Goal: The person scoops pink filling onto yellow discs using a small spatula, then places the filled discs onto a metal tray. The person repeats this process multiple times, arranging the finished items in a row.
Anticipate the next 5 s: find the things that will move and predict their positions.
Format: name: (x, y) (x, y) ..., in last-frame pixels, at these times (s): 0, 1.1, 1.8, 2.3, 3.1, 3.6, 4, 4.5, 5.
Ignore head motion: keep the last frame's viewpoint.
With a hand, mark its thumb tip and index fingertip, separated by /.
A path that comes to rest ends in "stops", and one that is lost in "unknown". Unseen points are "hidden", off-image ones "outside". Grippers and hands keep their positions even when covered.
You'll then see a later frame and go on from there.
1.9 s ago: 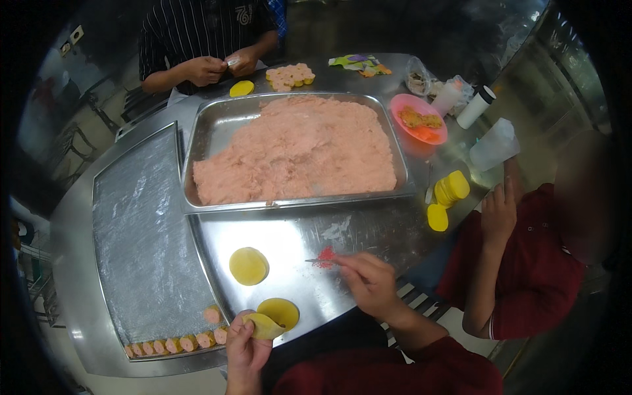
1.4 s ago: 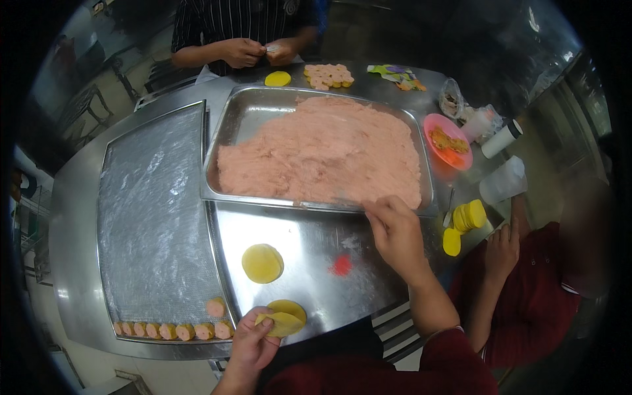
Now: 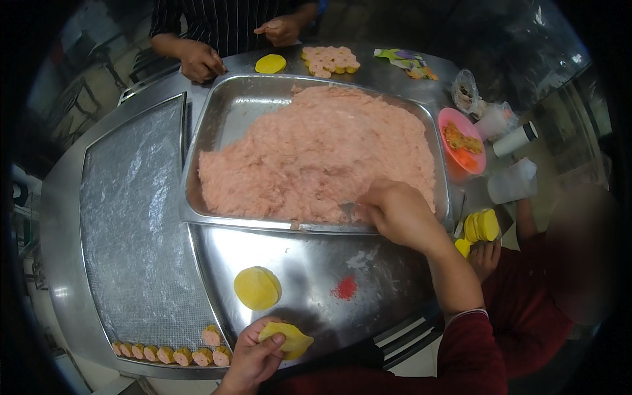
small metal spatula: (351, 209) (351, 229) (299, 313) (299, 360) (294, 349) (301, 354) (310, 350) (326, 355) (307, 353)
yellow dumpling wrapper disc: (286, 338) (294, 314) (278, 329) (284, 357) (278, 353) (287, 356) (288, 359) (291, 357) (287, 363)
left hand: (276, 337)/(280, 320) (267, 314)/(287, 292) (259, 355)/(271, 298) (304, 365)/(297, 344) (297, 349)/(278, 327) (299, 353)/(293, 342) (305, 356)/(300, 345) (307, 357)/(299, 344) (308, 361)/(298, 357)
right hand: (369, 212)/(363, 206) (363, 247)/(354, 237) (323, 321)/(308, 314) (332, 350)/(305, 355) (333, 351)/(307, 349) (337, 354)/(317, 350) (325, 347)/(334, 341) (328, 349)/(343, 343) (313, 348)/(330, 343)

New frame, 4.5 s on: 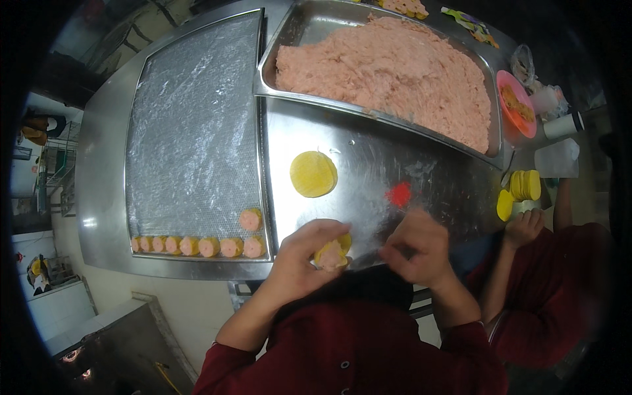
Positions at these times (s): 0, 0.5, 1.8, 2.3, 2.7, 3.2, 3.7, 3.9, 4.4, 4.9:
small metal spatula: (369, 259) (349, 254) (353, 257) (362, 254) (354, 243) (335, 257) (360, 268) (343, 260) (339, 263) (409, 208)
yellow dumpling wrapper disc: (331, 256) (324, 265) (330, 266) (332, 267) (326, 260) (326, 265) (331, 262) (325, 268) (331, 269) (316, 262)
left hand: (348, 259)/(344, 239) (347, 266)/(337, 260) (353, 267)/(343, 260) (357, 267)/(347, 250) (348, 266)/(344, 243) (348, 268)/(341, 249) (349, 267)/(344, 259) (349, 269)/(338, 264) (349, 269)/(339, 261) (343, 260)/(334, 247)
right hand: (373, 252)/(389, 248) (357, 249)/(375, 247) (358, 251)/(371, 248) (371, 247)/(378, 248) (362, 242)/(370, 240) (351, 247)/(360, 245) (363, 258)/(376, 251) (354, 252)/(369, 247) (354, 249)/(370, 247) (417, 216)/(419, 208)

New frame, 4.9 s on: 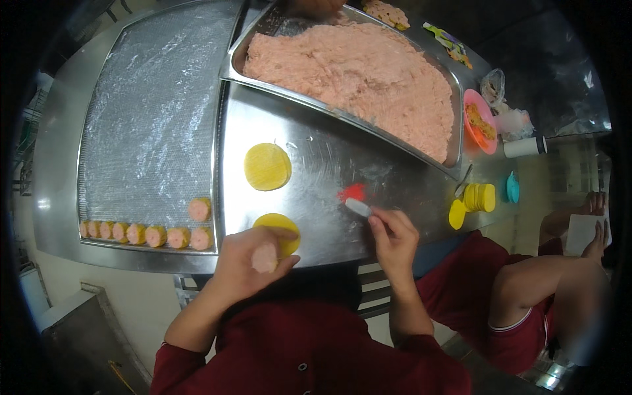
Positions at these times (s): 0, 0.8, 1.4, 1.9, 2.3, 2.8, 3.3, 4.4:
small metal spatula: (361, 209) (327, 229) (316, 241) (355, 207) (363, 211) (364, 210) (371, 206) (371, 204)
yellow dumpling wrapper disc: (265, 258) (285, 249) (279, 256) (209, 215) (173, 188) (176, 196) (175, 197) (176, 211)
left hand: (292, 257)/(284, 243) (308, 253)/(297, 243) (303, 259)/(291, 246) (220, 238)/(219, 186) (184, 202)/(183, 179) (179, 207)/(180, 191) (179, 211)/(182, 189) (174, 220)/(184, 196)
right hand: (369, 218)/(372, 211) (341, 235)/(334, 223) (335, 245)/(321, 236) (365, 218)/(365, 206) (373, 222)/(374, 209) (374, 222)/(374, 208) (379, 218)/(381, 205) (379, 216)/(380, 203)

